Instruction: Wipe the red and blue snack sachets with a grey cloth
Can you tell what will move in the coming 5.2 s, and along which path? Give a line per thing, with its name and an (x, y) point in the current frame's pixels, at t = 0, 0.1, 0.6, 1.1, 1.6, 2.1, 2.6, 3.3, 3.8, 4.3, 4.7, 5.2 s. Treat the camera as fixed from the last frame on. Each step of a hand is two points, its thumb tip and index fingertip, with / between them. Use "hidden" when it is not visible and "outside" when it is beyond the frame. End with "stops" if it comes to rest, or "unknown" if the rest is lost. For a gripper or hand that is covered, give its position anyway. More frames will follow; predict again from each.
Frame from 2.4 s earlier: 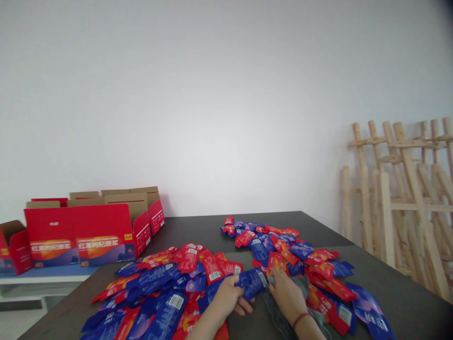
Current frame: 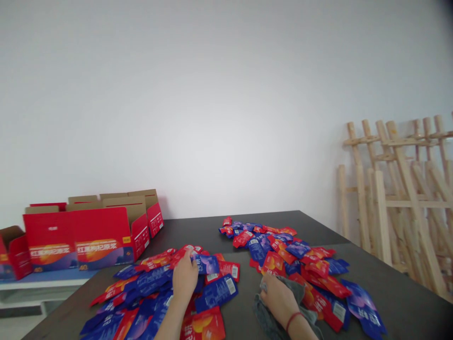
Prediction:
grey cloth: (277, 308) (279, 308) (279, 315) (282, 300) (292, 293) (286, 293) (285, 301) (283, 292) (287, 298) (287, 295) (283, 297) (278, 303)
red snack sachet: (274, 262) (274, 262) (274, 262) (266, 271) (258, 291) (253, 286) (258, 271) (252, 296) (256, 293) (249, 281) (200, 257) (185, 275)
red snack sachet: hidden hidden hidden hidden hidden hidden hidden (267, 265) (267, 265) (267, 265) (267, 265) (254, 280)
left hand: (193, 260)/(194, 252) (190, 264)/(191, 253) (267, 277)/(258, 269) (265, 285)/(266, 280) (255, 301)/(261, 295) (249, 289)/(252, 290) (244, 283)/(253, 282) (247, 286)/(249, 287) (242, 290)/(246, 286) (239, 275)/(246, 274) (188, 248)/(194, 242) (227, 280)/(228, 273)
right hand: (267, 291)/(263, 285) (269, 292)/(265, 287) (275, 290)/(274, 287) (280, 266)/(277, 266) (271, 288)/(258, 275) (270, 282)/(261, 272) (283, 279)/(278, 269) (260, 291)/(252, 288) (276, 285)/(270, 277) (268, 285)/(263, 277) (269, 282)/(269, 269) (269, 288)/(262, 277)

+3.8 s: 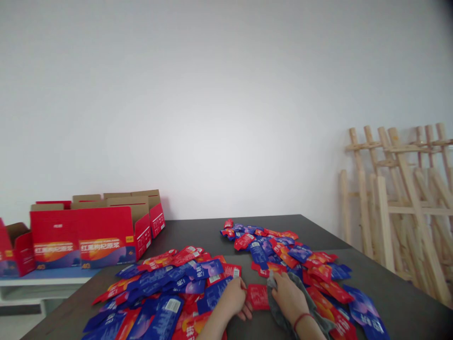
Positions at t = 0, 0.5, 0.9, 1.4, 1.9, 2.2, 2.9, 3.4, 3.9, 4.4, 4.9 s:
grey cloth: (289, 302) (288, 299) (284, 302) (280, 307) (283, 299) (284, 293) (283, 302) (284, 297) (276, 300) (285, 303) (279, 296)
red snack sachet: (258, 297) (250, 284) (201, 258) (188, 276) stops
red snack sachet: (268, 269) (268, 269) (268, 269) (256, 283) (254, 282) (253, 281) (251, 280) (251, 288) (251, 284) (256, 273) (246, 300)
left hand: (243, 293)/(248, 289) (241, 278)/(247, 277) (191, 249)/(196, 243) (229, 283)/(229, 275) unknown
right hand: (277, 288)/(272, 280) (270, 288)/(264, 281) (271, 286)/(271, 272) (271, 292)/(263, 280) (278, 273)/(277, 268) (258, 280)/(253, 275) (276, 277)/(273, 273) (265, 284)/(260, 279) (266, 278)/(263, 274) (283, 271)/(281, 266) (256, 291)/(251, 286)

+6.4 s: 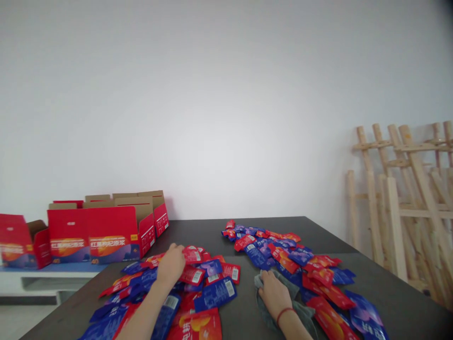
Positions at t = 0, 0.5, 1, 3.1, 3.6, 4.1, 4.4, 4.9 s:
grey cloth: (285, 300) (283, 303) (280, 306) (277, 304) (275, 297) (280, 304) (282, 296) (284, 300)
red snack sachet: (188, 256) (181, 262) (181, 262) (181, 262) (181, 262) (181, 262) (181, 262) hidden
blue snack sachet: (256, 255) (254, 254) (247, 260) (246, 275) (249, 285) (255, 283) (239, 275) (213, 261)
left hand: (179, 254)/(184, 253) (252, 264)/(259, 258) (260, 269)/(262, 271) (236, 269)/(238, 261) (243, 293)/(253, 298) (240, 292)/(249, 293) (243, 293)/(253, 297) (210, 249)/(214, 252)
right hand: (264, 288)/(261, 278) (269, 288)/(266, 279) (275, 279)/(275, 273) (270, 283)/(270, 278) (262, 278)/(259, 276) (271, 278)/(271, 275) (256, 285)/(253, 285) (264, 282)/(263, 280)

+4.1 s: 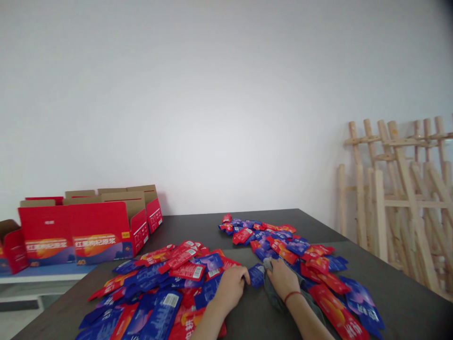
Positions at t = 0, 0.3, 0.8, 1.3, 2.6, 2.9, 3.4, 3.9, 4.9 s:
grey cloth: (279, 293) (281, 286) (283, 289) (284, 288) (279, 288) (278, 289) (289, 297) (286, 294) (283, 289)
blue snack sachet: (256, 275) (241, 268) (215, 255) hidden (193, 266) stops
red snack sachet: (242, 236) (242, 236) (242, 236) (242, 236) (254, 271) (250, 313) (254, 283) (255, 295) (254, 302)
left hand: (241, 285)/(250, 285) (244, 285)/(254, 289) (211, 244)/(214, 247) (221, 250)/(217, 249) (250, 266)/(252, 268) (259, 305)/(265, 296) (245, 287)/(250, 294) (250, 296)/(258, 301) (249, 283)/(251, 285)
right hand: (270, 269)/(269, 266) (256, 277)/(253, 277) (264, 273)/(262, 271) (262, 275)/(258, 272) (277, 259)/(276, 253) (251, 277)/(248, 272) (276, 273)/(273, 266) (267, 280)/(261, 272) (263, 280)/(256, 278)

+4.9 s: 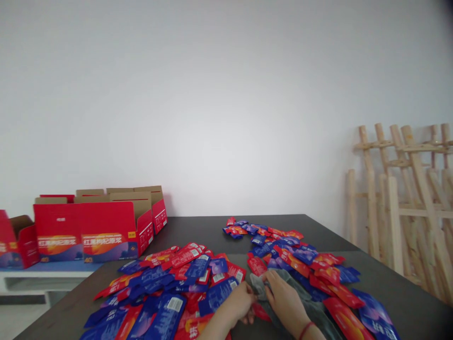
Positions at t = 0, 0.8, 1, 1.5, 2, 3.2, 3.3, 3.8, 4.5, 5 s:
grey cloth: (290, 298) (291, 299) (297, 302) (301, 304) (297, 298) (293, 304) (289, 303) (288, 300) stops
red snack sachet: (259, 310) (249, 280) (252, 284) (192, 255) (188, 263) stops
red snack sachet: (256, 265) (256, 265) (256, 265) (256, 265) (259, 270) (262, 289) (258, 281) (260, 293) (257, 282) (260, 292)
left hand: (254, 290)/(256, 292) (247, 278)/(253, 270) (241, 275)/(247, 266) (180, 254)/(184, 250) (250, 260)/(257, 255) (251, 297)/(253, 293) (248, 291)/(250, 286) (253, 300)/(256, 293) (246, 284)/(255, 279) (255, 305)/(253, 288)
right hand: (269, 288)/(262, 285) (265, 285)/(260, 283) (269, 287)/(264, 283) (271, 286)/(268, 284) (274, 283)/(270, 283) (282, 282)/(279, 283) (280, 280)/(277, 282) (275, 284)/(270, 280) stops

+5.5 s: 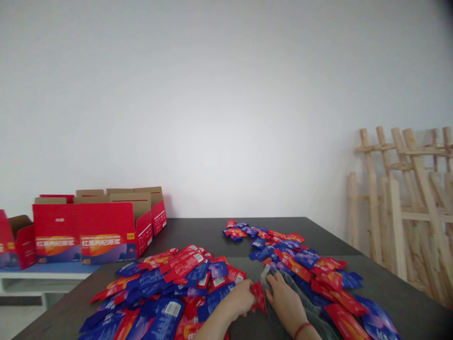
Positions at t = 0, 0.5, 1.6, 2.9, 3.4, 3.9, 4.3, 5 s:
grey cloth: (292, 305) (296, 309) hidden (278, 261) (278, 261) (278, 261) (278, 261) (287, 316)
red snack sachet: (258, 296) (201, 258) (186, 262) stops
heap of red and blue sachets: (286, 250) (286, 250) (281, 248) (285, 249) (277, 253) (276, 264) (288, 268) (299, 270)
left hand: (256, 307)/(259, 298) (197, 255)/(199, 260) (247, 235)/(235, 225) (260, 245)/(259, 243) unknown

